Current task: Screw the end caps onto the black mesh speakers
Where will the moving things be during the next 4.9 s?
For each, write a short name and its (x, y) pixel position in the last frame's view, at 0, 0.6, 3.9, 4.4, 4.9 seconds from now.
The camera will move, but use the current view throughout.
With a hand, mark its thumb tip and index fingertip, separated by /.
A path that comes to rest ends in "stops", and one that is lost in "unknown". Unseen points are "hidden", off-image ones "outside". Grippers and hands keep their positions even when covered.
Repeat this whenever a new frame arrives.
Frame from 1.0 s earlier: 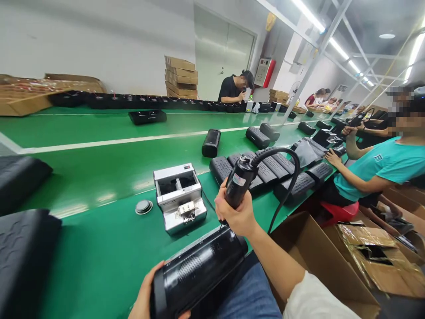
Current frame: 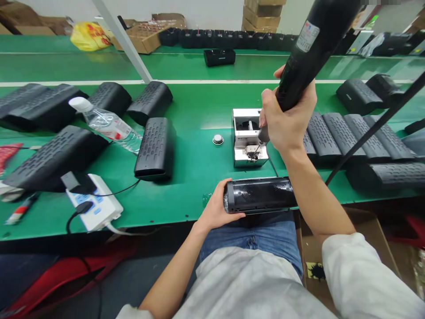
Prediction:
black electric screwdriver: (389, 118) (383, 136) hidden hidden hidden

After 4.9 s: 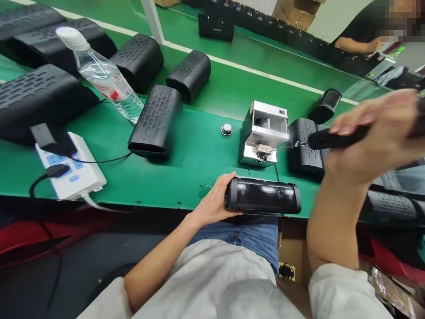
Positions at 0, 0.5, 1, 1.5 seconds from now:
black electric screwdriver: hidden (359, 82) (343, 130) (305, 239)

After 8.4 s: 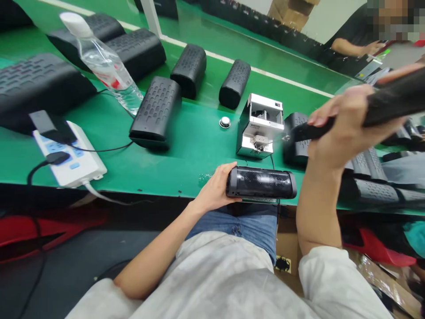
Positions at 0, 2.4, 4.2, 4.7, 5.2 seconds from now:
black electric screwdriver: (365, 111) (399, 173) (299, 190) (301, 191) (316, 203)
black mesh speaker: (261, 183) (253, 179) (297, 97) stops
black mesh speaker: (189, 70) (189, 70) hidden hidden (227, 131)
left hand: (239, 198)/(237, 162) (239, 189)/(233, 160) unknown
right hand: (343, 93)/(381, 79) (370, 178)/(366, 165) (300, 183)/(294, 181) (302, 183)/(297, 182) (319, 196)/(308, 192)

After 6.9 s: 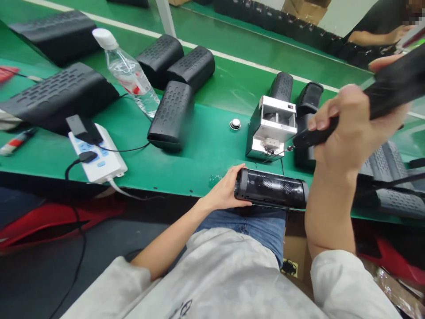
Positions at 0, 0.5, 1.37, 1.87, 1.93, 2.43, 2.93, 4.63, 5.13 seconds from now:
black electric screwdriver: (369, 105) (340, 107) (296, 111) (374, 100) (370, 100) (365, 97) (353, 102) (349, 119) (365, 113)

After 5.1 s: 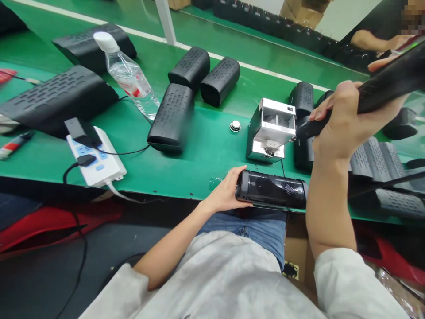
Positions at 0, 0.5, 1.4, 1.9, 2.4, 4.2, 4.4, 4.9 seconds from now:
black electric screwdriver: (366, 116) (378, 112) hidden hidden (367, 109) hidden (360, 153) (354, 154)

